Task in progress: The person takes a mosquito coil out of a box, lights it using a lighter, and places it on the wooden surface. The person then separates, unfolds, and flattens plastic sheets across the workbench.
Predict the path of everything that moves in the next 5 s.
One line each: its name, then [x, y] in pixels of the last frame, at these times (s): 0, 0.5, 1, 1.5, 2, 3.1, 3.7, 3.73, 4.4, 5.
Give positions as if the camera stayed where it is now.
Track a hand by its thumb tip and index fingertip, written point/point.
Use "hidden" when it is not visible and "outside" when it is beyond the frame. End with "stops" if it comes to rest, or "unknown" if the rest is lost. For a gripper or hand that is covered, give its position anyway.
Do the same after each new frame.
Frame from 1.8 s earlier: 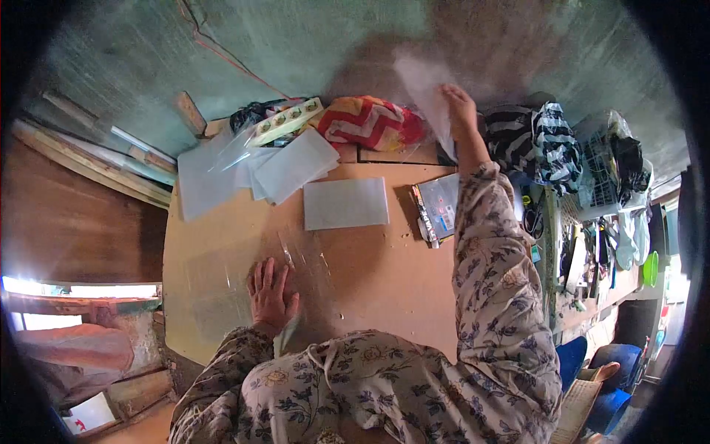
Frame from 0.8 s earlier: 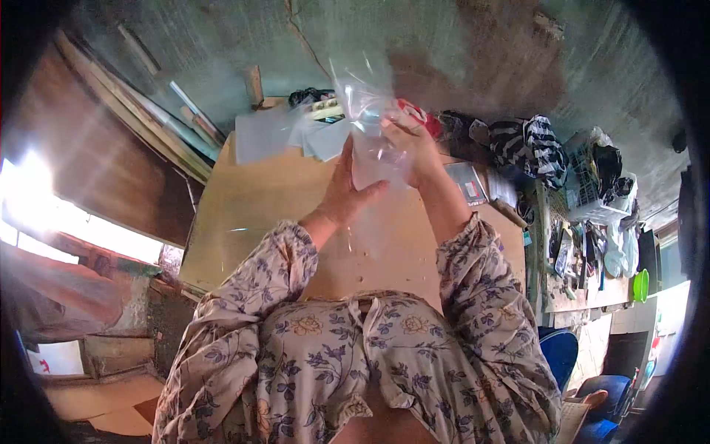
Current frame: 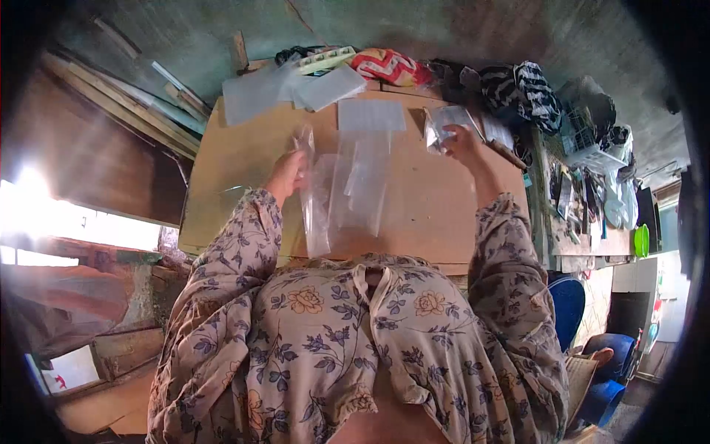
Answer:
clear plastic sheet: [357, 178] [374, 180] [365, 185] [367, 186] [355, 187] [358, 191] [353, 192] [352, 192] [345, 184] [279, 106]
left hand: [305, 149]/[309, 155] [312, 188]/[294, 152] [359, 186]/[349, 159] [272, 161]/[269, 161] [270, 184]/[257, 172] [283, 157]/[284, 155] [288, 193]/[288, 180] [282, 181]/[281, 169] [273, 136]/[267, 138] [265, 70]/[269, 78]
right hand: [442, 140]/[442, 132] [402, 206]/[410, 176] [385, 225]/[390, 196] [401, 224]/[405, 199] [455, 185]/[463, 181] [448, 159]/[446, 152] [443, 212]/[435, 200] [438, 211]/[431, 196] [352, 219]/[354, 193] [340, 132]/[364, 92]

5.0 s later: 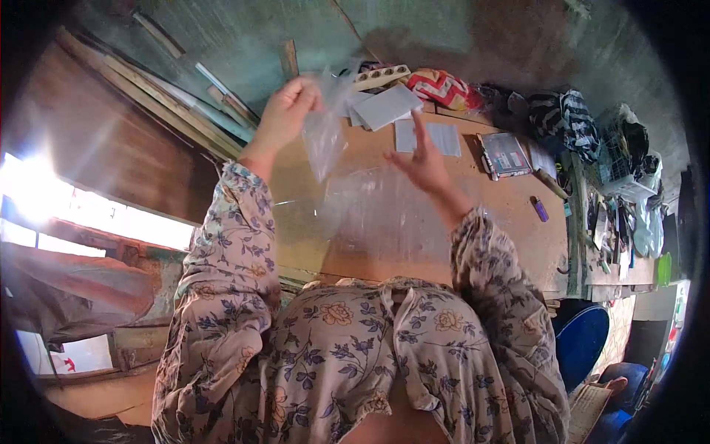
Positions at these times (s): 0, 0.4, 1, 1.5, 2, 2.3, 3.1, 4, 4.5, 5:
clear plastic sheet: [327, 128] [394, 162] [441, 175] [430, 180] [405, 189] [390, 208] [397, 216] [382, 214] [400, 213] [392, 212]
long clear plastic sheet: hidden hidden hidden hidden hidden hidden hidden hidden [326, 208] [339, 200]
left hand: [313, 89]/[317, 97] [378, 95]/[377, 86] [409, 140]/[407, 109] [388, 144]/[380, 144] [330, 141]/[329, 141] [317, 161]/[312, 156] [331, 190]/[330, 174] [346, 218]/[338, 192] [288, 188]/[266, 176] [287, 191]/[281, 193]
right hand: [388, 157]/[412, 117] [405, 125]/[407, 112] [461, 114]/[465, 108] [501, 144]/[505, 130] [502, 154]/[511, 150] [492, 188]/[498, 180] [478, 213]/[479, 209] [440, 225]/[451, 202] [482, 220]/[507, 206] [403, 190]/[397, 157]

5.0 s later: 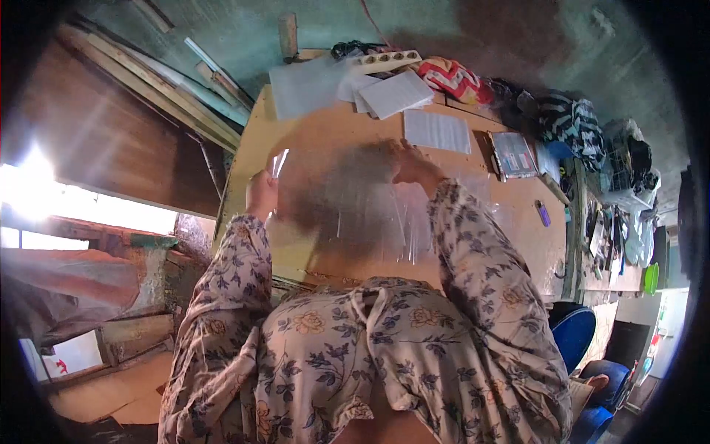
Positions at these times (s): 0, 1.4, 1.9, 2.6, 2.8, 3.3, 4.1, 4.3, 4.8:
clear plastic sheet: [383, 205] [327, 170] [301, 157] [253, 136] stops
long clear plastic sheet: [327, 189] [197, 210] [326, 143] [393, 187] [378, 175] [415, 198] [430, 205] [425, 200] [425, 200]
left hand: [273, 179]/[267, 181] [140, 199]/[143, 194] [290, 110]/[295, 100] [325, 136]/[321, 126] [283, 127]/[281, 115] [354, 158]/[363, 128] [395, 218]/[404, 186] [391, 219]/[403, 188] [381, 216]/[394, 182]
right hand: [395, 182]/[390, 147] [335, 137]/[338, 128] [366, 158]/[359, 146] [483, 198]/[482, 202] [484, 210]/[491, 206] [467, 228]/[482, 210] [460, 237]/[478, 215] [465, 228]/[483, 204] [519, 173]/[528, 161]

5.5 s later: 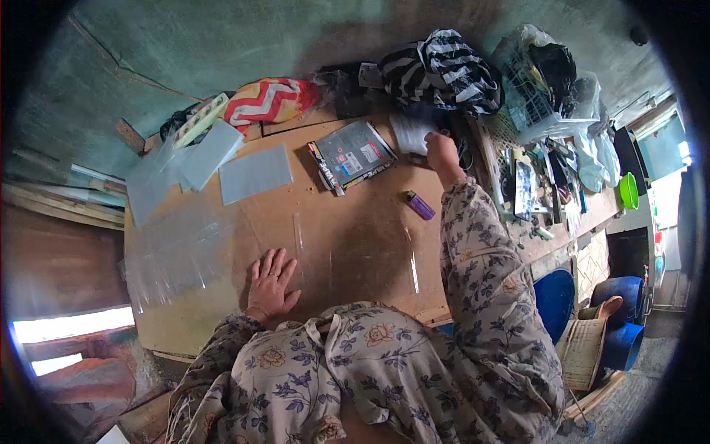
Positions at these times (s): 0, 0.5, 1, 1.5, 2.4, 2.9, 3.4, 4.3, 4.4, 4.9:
small clear plastic piece: [413, 138] [418, 176] [351, 260] [335, 261] [305, 272] [324, 197] [335, 228] [350, 257] [355, 257] [412, 245]
small clear plastic piece: hidden hidden hidden [411, 137] [415, 138] [378, 188] [340, 222] [367, 225] [372, 208] [372, 208]
left hand: [297, 293]/[292, 261] [306, 275]/[296, 239] [326, 255]/[326, 261] [316, 259]/[313, 266] [291, 261]/[289, 264] [315, 188]/[317, 190] [333, 213]/[344, 217] [346, 244]/[358, 252] [343, 243]/[354, 250] [327, 199]/[319, 178]
right hand: [429, 143]/[430, 142] [429, 181]/[427, 175] [414, 171]/[415, 165] [410, 150]/[410, 151] [424, 135]/[428, 135] [372, 213]/[379, 210] [351, 230]/[361, 233] [356, 254]/[359, 254] [366, 252]/[370, 251] [417, 245]/[419, 239]

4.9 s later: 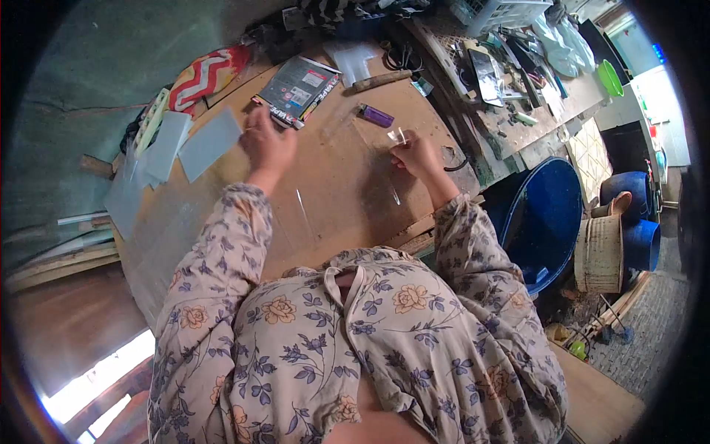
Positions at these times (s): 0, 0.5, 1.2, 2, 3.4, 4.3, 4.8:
small clear plastic piece: [388, 150] [386, 180] [388, 183] [418, 184] [396, 179] [391, 176] [391, 175]
left hand: [289, 130]/[275, 113] [362, 172]/[364, 151] stops
right hand: [394, 149]/[395, 142] [397, 160]/[401, 142] [385, 181]/[385, 163] [456, 178]/[463, 173] [384, 162]/[380, 157] stops

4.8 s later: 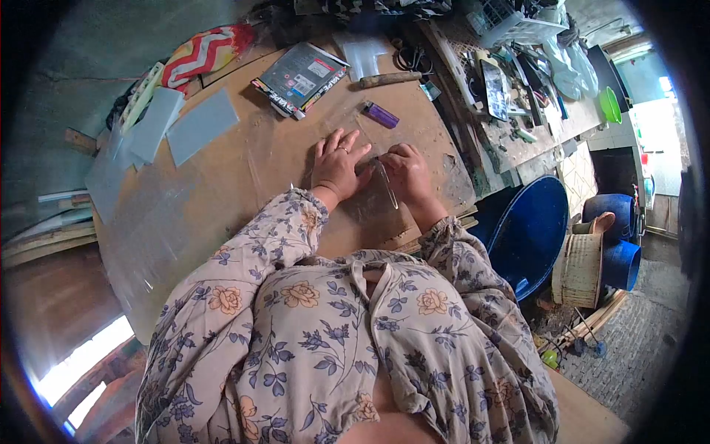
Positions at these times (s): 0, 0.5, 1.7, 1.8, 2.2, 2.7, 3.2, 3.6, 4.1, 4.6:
small clear plastic piece: [399, 178] [424, 183] [417, 184] [418, 185] [413, 182] [401, 180] [387, 177] [375, 175] stops
left hand: [368, 167]/[368, 148] [368, 167]/[369, 143] [367, 180]/[372, 148] [367, 187]/[376, 155] [343, 195]/[350, 153] [283, 223]/[271, 187] unknown
right hand: [388, 163]/[384, 158] [478, 166]/[483, 169] [473, 182]/[475, 182] [470, 182]/[472, 182] [462, 181]/[464, 180] [420, 156]/[423, 145] [319, 135]/[316, 129] [215, 259]/[210, 260] [221, 262]/[218, 263] [246, 244]/[239, 213]

